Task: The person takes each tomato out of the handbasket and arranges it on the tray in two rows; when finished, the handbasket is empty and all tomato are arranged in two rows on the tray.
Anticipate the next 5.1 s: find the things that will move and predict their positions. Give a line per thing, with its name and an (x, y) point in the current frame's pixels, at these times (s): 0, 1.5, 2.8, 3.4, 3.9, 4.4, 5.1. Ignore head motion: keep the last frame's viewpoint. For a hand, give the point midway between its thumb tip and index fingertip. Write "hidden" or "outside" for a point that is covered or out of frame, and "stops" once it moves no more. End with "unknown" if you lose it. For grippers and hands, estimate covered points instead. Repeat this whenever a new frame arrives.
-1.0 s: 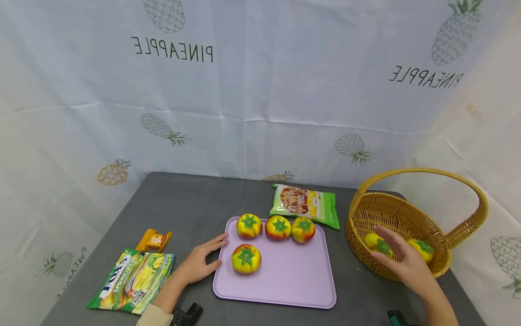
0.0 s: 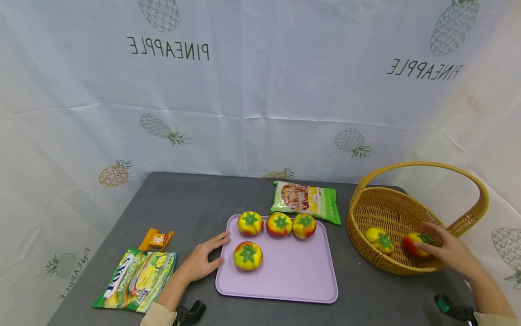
red and yellow tomato: (418, 245) (412, 239) (360, 237) (308, 247) (286, 254) (282, 257) (281, 258)
right hand: (422, 234) (413, 237) (361, 235) (308, 246) (283, 255) (279, 257) (279, 257)

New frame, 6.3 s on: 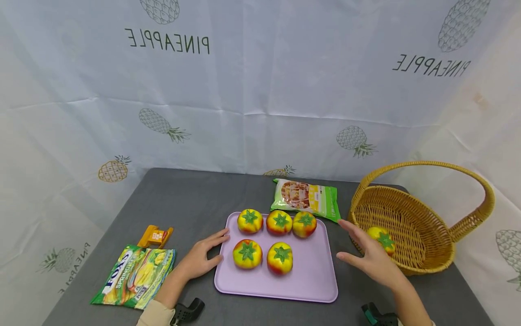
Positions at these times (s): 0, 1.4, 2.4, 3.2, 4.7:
red and yellow tomato: (381, 241) (381, 241) (381, 242) (384, 243) (338, 249)
right hand: (340, 239) (390, 216) (381, 239) (384, 242) (339, 248)

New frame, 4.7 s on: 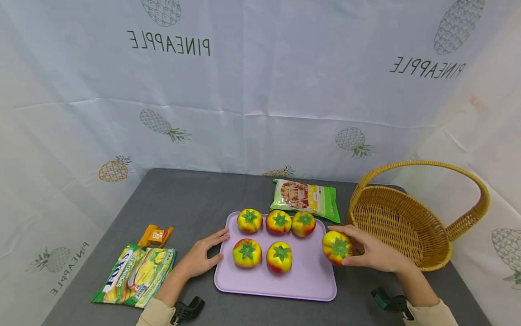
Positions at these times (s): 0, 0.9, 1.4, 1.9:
red and yellow tomato: (337, 247) (311, 258) stops
right hand: (337, 246) (309, 257) stops

